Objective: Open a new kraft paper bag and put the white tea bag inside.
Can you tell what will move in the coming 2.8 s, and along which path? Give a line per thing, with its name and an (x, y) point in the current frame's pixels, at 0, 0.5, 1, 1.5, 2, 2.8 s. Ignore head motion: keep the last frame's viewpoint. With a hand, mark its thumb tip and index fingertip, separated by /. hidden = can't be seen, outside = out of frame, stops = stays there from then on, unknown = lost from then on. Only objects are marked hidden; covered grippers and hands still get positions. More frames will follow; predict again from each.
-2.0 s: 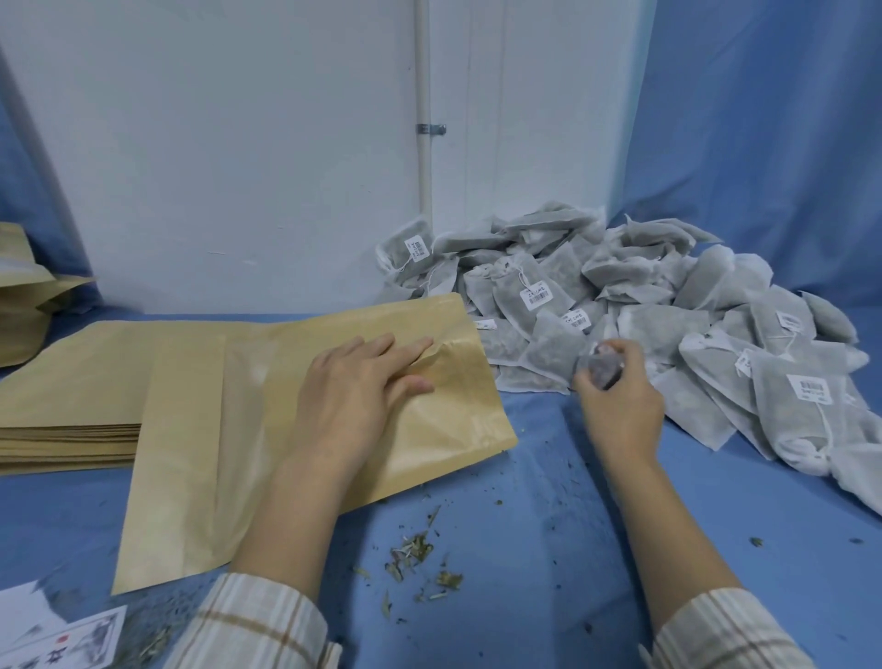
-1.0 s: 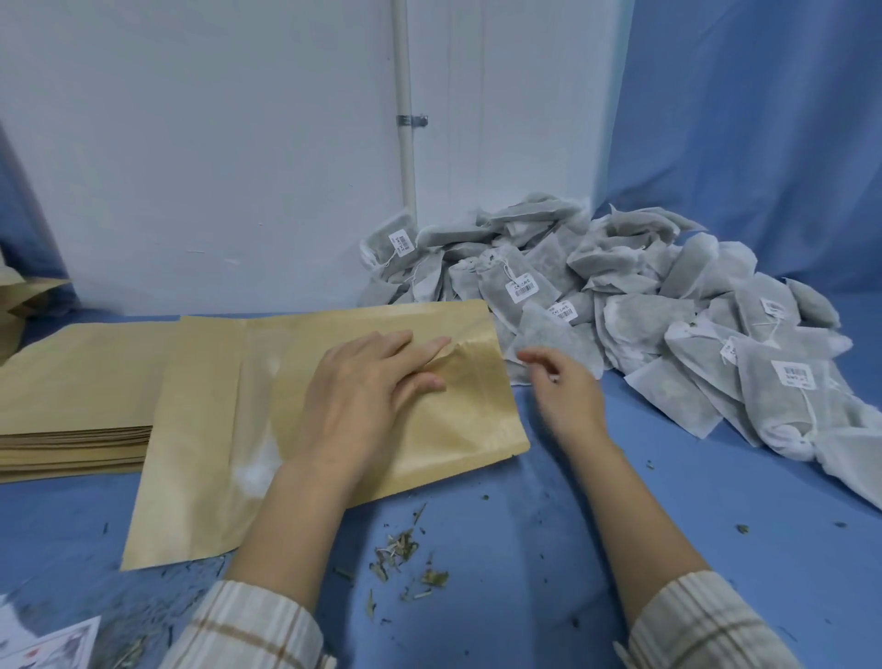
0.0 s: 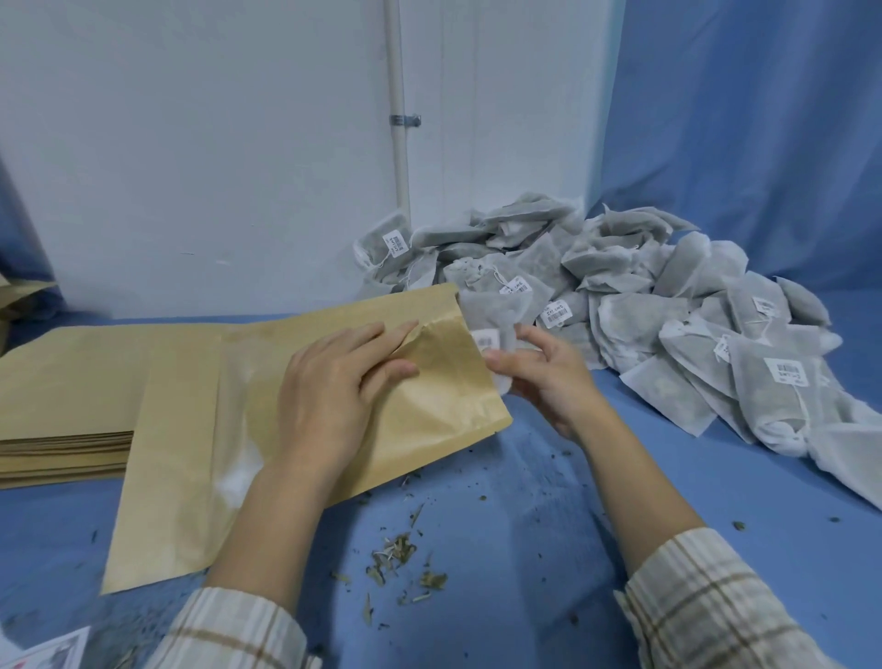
kraft paper bag: (303, 421) (330, 417) (296, 420) (278, 419) (283, 422) (263, 430)
white tea bag: (513, 284) (513, 284) (513, 284) (501, 331) (495, 315) (502, 317)
left hand: (413, 359)/(412, 324) (437, 365)/(441, 341) (409, 370)/(413, 339) (391, 359)/(392, 324) (400, 352)/(406, 319) (368, 343)/(371, 307)
right hand: (487, 358)/(487, 338) (470, 352)/(469, 362) (507, 366)/(538, 336) (549, 323)/(551, 303) (505, 340)/(499, 327) (552, 326)/(559, 313)

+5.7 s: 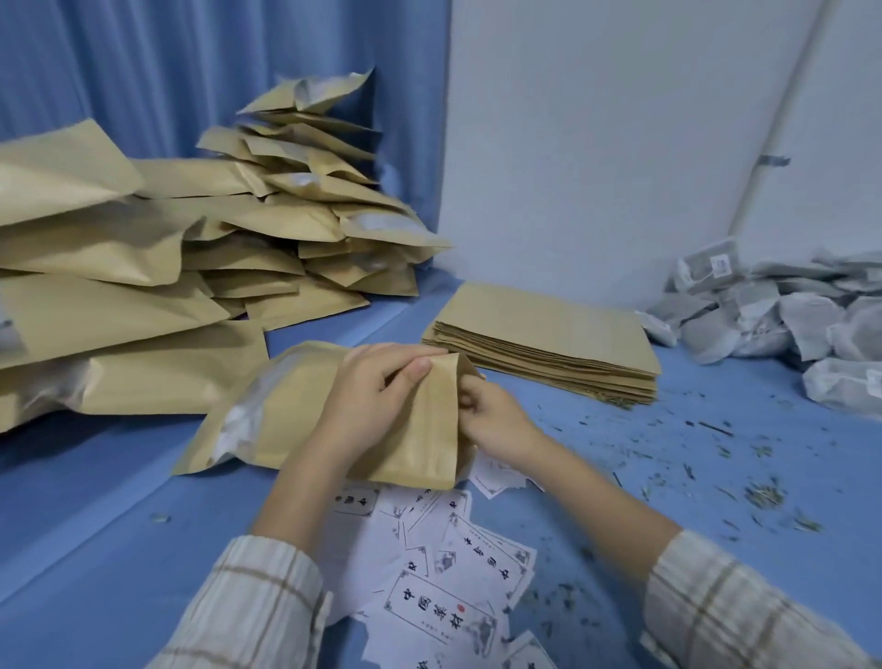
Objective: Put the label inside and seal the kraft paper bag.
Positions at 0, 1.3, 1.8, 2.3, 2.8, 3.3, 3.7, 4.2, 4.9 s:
kraft paper bag: (328, 414) (400, 427) (512, 334) (545, 302) (579, 350) (588, 404) (601, 394) (618, 393) (633, 388)
left hand: (424, 359)/(445, 352) (482, 349)/(512, 348) (567, 266)/(526, 201) (534, 199)/(538, 199) (496, 188)/(507, 197) (497, 210)/(487, 220) (532, 202)/(515, 248) (532, 179)/(539, 216) (548, 175)/(544, 221)
right hand: (445, 413)/(430, 410) (500, 416)/(480, 420) (477, 323)/(461, 307) (563, 153)/(571, 201) (692, 194)/(701, 198) (650, 237)/(659, 219) (606, 228)/(593, 209) (564, 202)/(571, 209) (564, 206)/(571, 199)

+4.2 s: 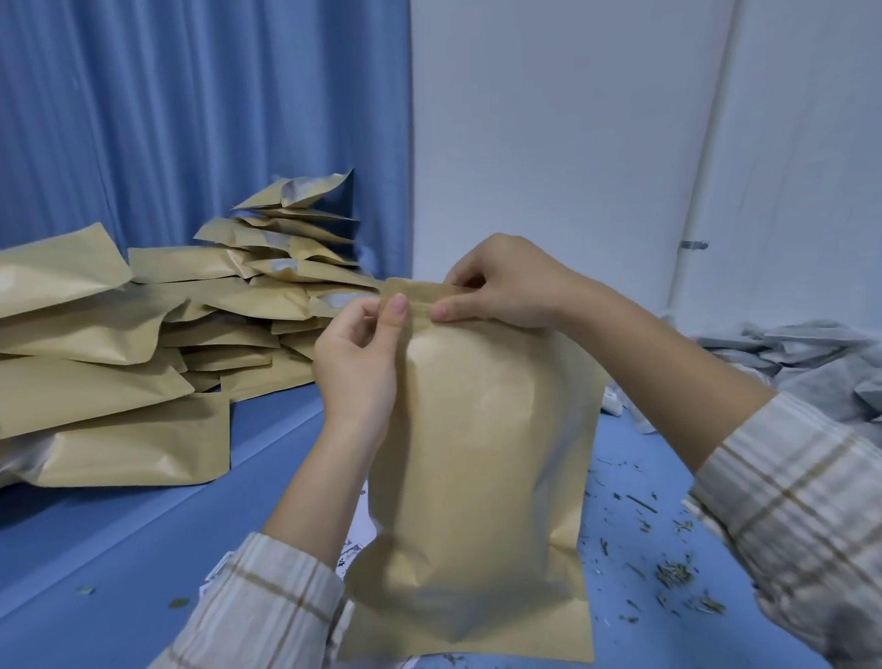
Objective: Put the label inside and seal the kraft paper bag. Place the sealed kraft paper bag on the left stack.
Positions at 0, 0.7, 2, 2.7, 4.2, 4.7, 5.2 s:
kraft paper bag: (475, 472) (483, 468) (447, 457) (437, 452) (124, 158) (112, 281) (112, 281)
left hand: (397, 294)/(401, 322) (410, 290)/(406, 326) (372, 301)/(359, 315) (363, 308)/(358, 319) (106, 331)/(177, 331) (310, 371)/(323, 360) (442, 420)/(445, 426)
right hand: (429, 310)/(440, 313) (426, 313)/(431, 308) (501, 317)/(517, 318) (530, 311)/(564, 328) (143, 208)/(163, 259) (275, 337)/(266, 350) (481, 438)/(499, 404)

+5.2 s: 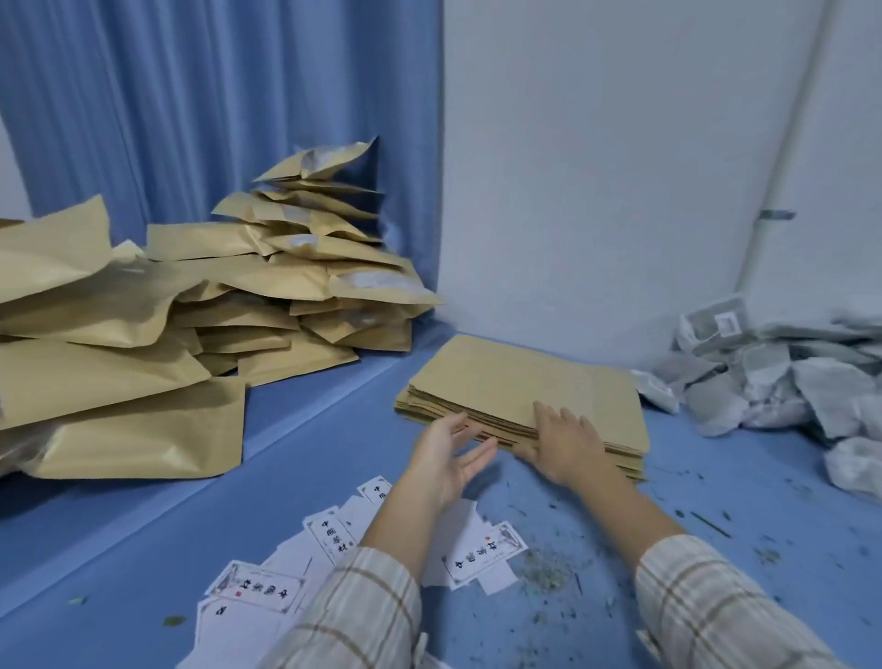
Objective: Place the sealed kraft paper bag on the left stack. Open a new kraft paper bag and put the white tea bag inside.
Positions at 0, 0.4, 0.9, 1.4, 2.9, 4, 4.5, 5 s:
kraft paper bag: (531, 389) (515, 396) (455, 303) (426, 484) (403, 515) (525, 462) (482, 511) (678, 485)
left hand: (473, 417)/(476, 425) (495, 393)/(492, 405) (379, 401)/(418, 307) (425, 594)/(434, 462) (502, 482)/(499, 505) (582, 515)/(600, 546) (621, 550)/(634, 449) (869, 528)/(868, 458)
right hand: (516, 437)/(537, 398) (509, 431)/(500, 410) (518, 342)/(484, 345) (539, 463)/(542, 461) (533, 493)/(546, 518) unknown

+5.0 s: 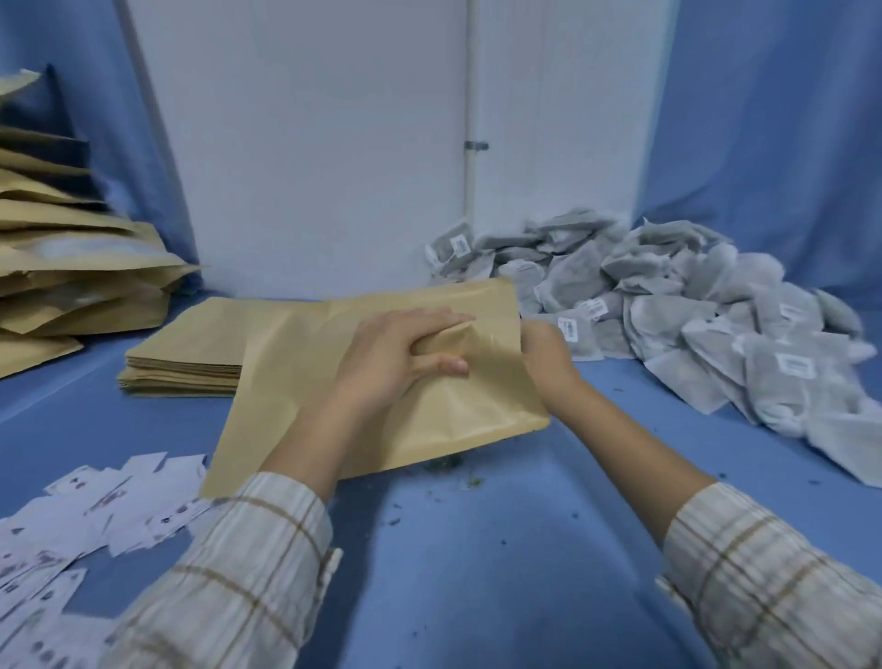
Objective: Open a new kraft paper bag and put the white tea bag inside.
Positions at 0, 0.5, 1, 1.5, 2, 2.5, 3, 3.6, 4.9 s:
kraft paper bag: (379, 379) (392, 375) (391, 373) (424, 360) (447, 372) (442, 371) (470, 364) (464, 380) (457, 364)
white tea bag: (565, 335) (551, 334) (535, 319) hidden hidden hidden hidden hidden hidden
white tea bag: (686, 379) (686, 379) (686, 379) (686, 379) (704, 388) (611, 312) hidden hidden hidden
white tea bag: (717, 356) (717, 356) (717, 356) (717, 356) (717, 356) (717, 356) (717, 356) (723, 348) (608, 318)
left hand: (473, 365)/(476, 315) (479, 352)/(481, 314) (478, 344)/(476, 301) (509, 354)/(514, 311) (534, 359)/(538, 313) (529, 349)/(529, 302) (551, 353)/(556, 304) (558, 375)/(563, 326) (542, 351)/(545, 304)
right hand: (507, 342)/(502, 357) (563, 337)/(588, 328) (546, 323)/(562, 318) (514, 378)/(501, 370) (651, 377)/(659, 360) (640, 302)/(644, 281) (570, 335)/(564, 327) (665, 359)/(698, 351) (595, 301)/(595, 309)

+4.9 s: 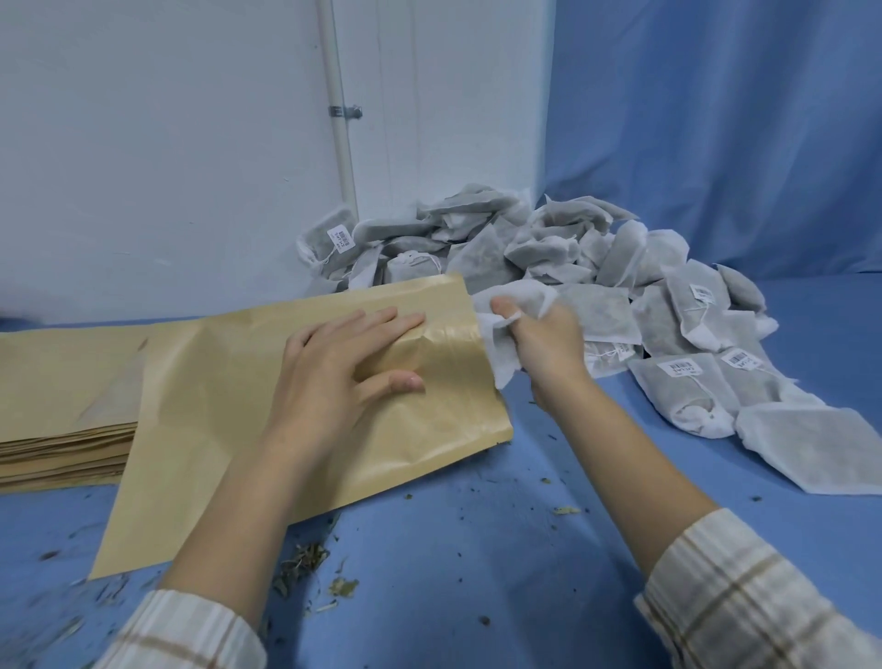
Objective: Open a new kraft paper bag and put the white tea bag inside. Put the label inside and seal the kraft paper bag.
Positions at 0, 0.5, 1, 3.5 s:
kraft paper bag: (303, 414) (318, 414) (334, 412) hidden
left hand: (427, 379)/(427, 312) (442, 375)/(443, 309) (460, 380)/(463, 328) unknown
right hand: (497, 299)/(497, 309) (444, 386)/(429, 370) (500, 340)/(485, 346) outside

